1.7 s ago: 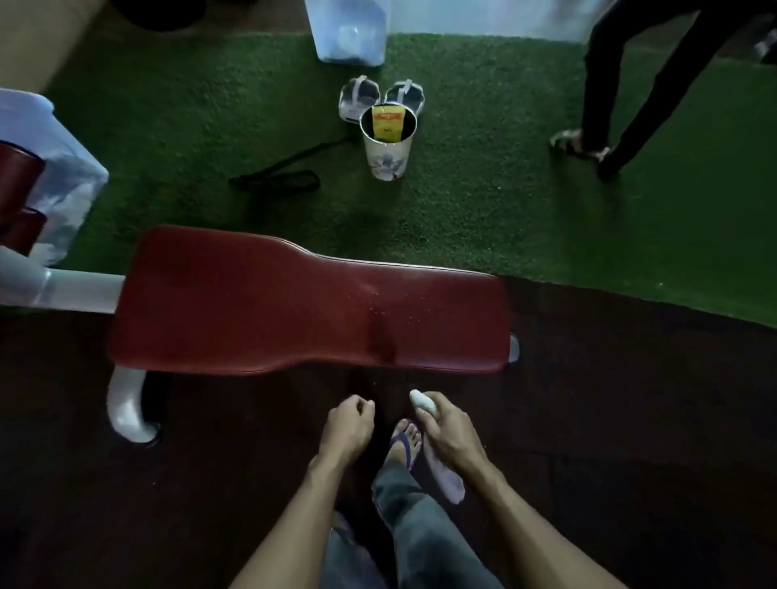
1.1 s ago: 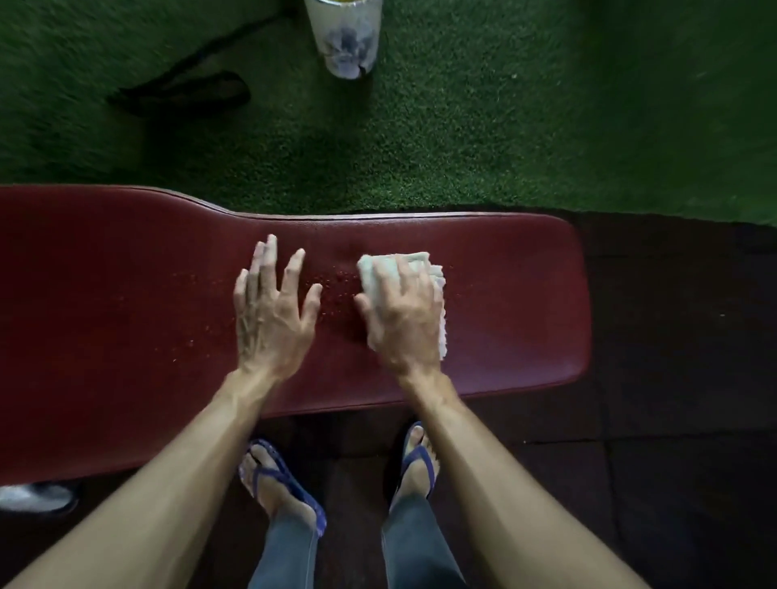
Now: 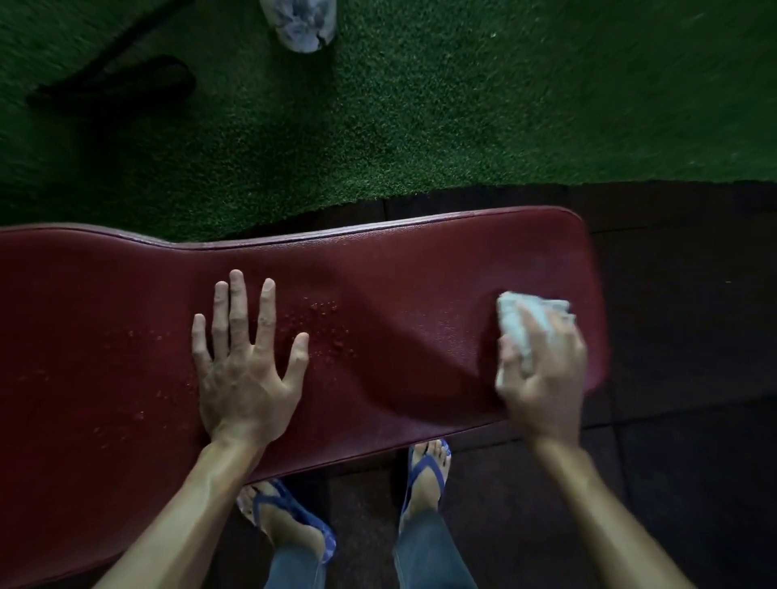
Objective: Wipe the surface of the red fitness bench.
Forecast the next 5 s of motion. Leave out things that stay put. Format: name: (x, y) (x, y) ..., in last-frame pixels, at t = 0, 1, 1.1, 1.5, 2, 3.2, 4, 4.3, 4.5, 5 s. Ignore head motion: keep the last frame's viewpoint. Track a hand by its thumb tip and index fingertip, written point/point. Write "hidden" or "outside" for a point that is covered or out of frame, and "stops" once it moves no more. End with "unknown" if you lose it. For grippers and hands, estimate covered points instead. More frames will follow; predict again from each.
white cleaning rag: (534, 334) (478, 290) (483, 353) (510, 245) (567, 268) (331, 292) (338, 338) (229, 384) (252, 304) (126, 372)
left hand: (297, 337)/(260, 284) (387, 323)/(367, 273) (386, 324)/(367, 274) (386, 323)/(368, 273) (385, 324)/(366, 275) (359, 276)/(355, 251) (365, 343)/(364, 314) (242, 391)/(255, 351) (284, 292)/(282, 271) (151, 365)/(157, 326)
right hand: (509, 335)/(521, 304) (446, 301)/(446, 265) (460, 370)/(453, 337) (476, 230)/(486, 203) (537, 247)/(548, 229) (467, 320)/(490, 277) (449, 314)/(472, 272) (397, 314)/(412, 271) (393, 313)/(408, 270) (304, 316)/(323, 273)

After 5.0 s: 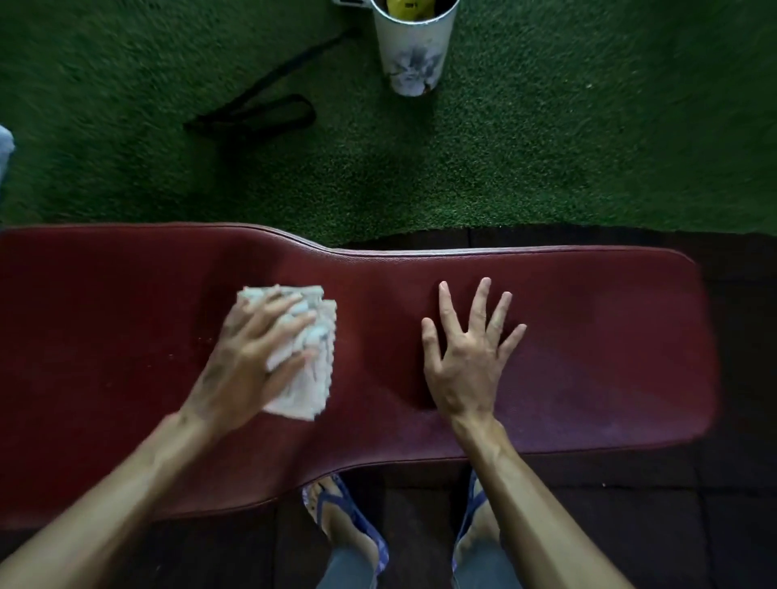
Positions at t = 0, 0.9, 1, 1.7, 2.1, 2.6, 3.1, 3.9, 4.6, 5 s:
white cleaning rag: (289, 349) (261, 289) (281, 336) (216, 337) (69, 345) (75, 450) (85, 320) (161, 348) (281, 397) (249, 308)
left hand: (310, 345)/(312, 314) (298, 283)/(290, 265) (309, 338)/(308, 316) (232, 342)/(239, 311) (85, 339)/(100, 316) (88, 467)/(111, 428) (109, 321)/(120, 305) (187, 350)/(193, 330) (302, 412)/(306, 391) (279, 306)/(278, 280)
right hand: (428, 322)/(445, 287) (361, 314)/(390, 278) (362, 315)/(391, 279) (299, 315)/(326, 278) (234, 332)/(263, 288) (225, 331)/(258, 283) (227, 335)/(259, 288) (255, 357)/(283, 305) (356, 357)/(387, 310) (383, 387)/(411, 336)

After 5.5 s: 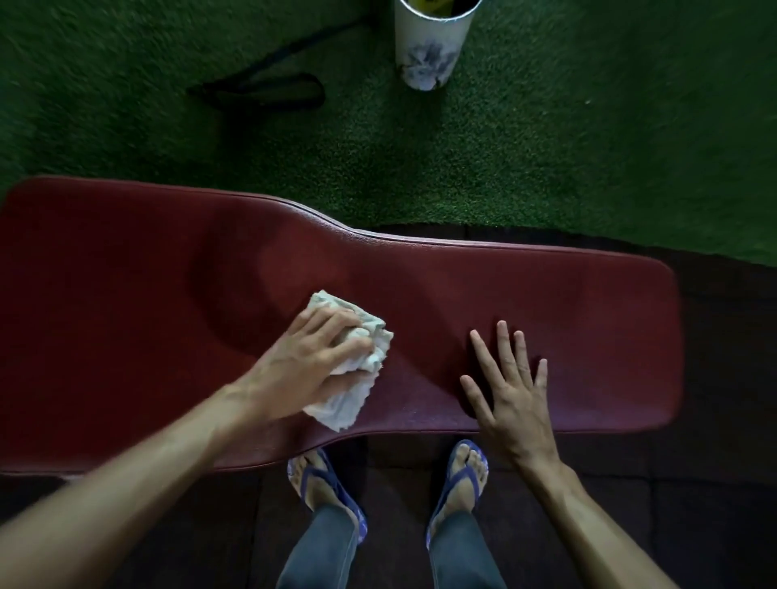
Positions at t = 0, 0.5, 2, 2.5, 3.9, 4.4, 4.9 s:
white cleaning rag: (344, 358) (469, 356) (568, 372) (587, 330) (633, 352) (623, 371) (613, 342)
left hand: (364, 370)/(365, 344) (497, 360)/(486, 347) (593, 381)/(587, 361) (621, 332)/(607, 317) (531, 328)/(528, 289) stops
right hand: (466, 379)/(476, 333) (516, 371)/(519, 329) (624, 364)/(628, 327) (627, 362)/(627, 327) (604, 355)/(619, 327) (590, 373)/(603, 343) (566, 342)/(594, 307)

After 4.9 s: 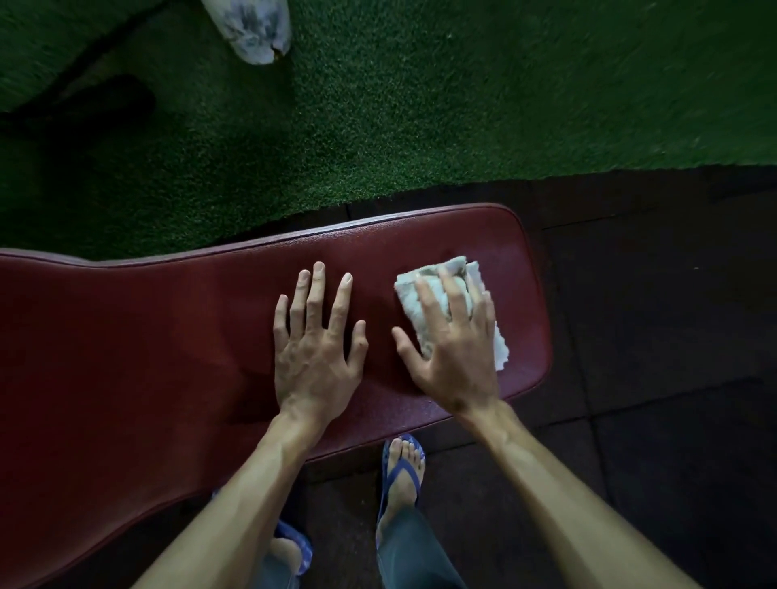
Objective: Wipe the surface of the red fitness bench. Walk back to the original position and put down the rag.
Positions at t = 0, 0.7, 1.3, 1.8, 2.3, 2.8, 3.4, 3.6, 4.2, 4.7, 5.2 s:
white cleaning rag: (450, 312) (460, 297) outside outside outside outside outside outside outside outside outside
left hand: (356, 324)/(339, 278) (355, 324)/(341, 280) outside outside outside outside outside outside outside outside outside
right hand: (400, 326)/(424, 278) (425, 295)/(428, 266) outside outside outside outside outside outside outside outside outside

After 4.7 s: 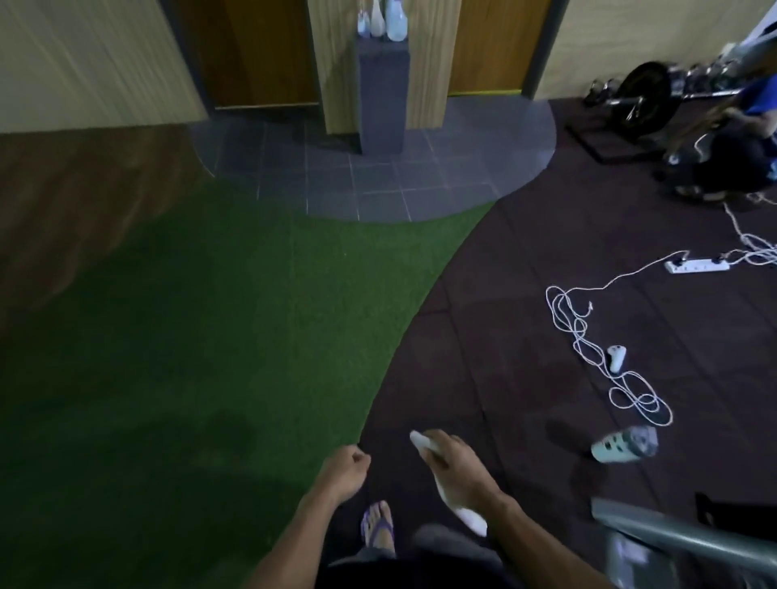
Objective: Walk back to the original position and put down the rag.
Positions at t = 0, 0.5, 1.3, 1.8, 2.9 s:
white cleaning rag: (446, 483) (418, 249) (391, 99) (393, 58) (385, 40)
left hand: (369, 460)/(371, 472) (377, 237)/(379, 246) (364, 92)/(365, 94) (368, 57)/(369, 62) (368, 44)/(365, 43)
right hand: (422, 450)/(419, 442) (404, 233)/(405, 237) (380, 89)/(381, 95) (384, 48)/(384, 55) (381, 45)/(374, 42)

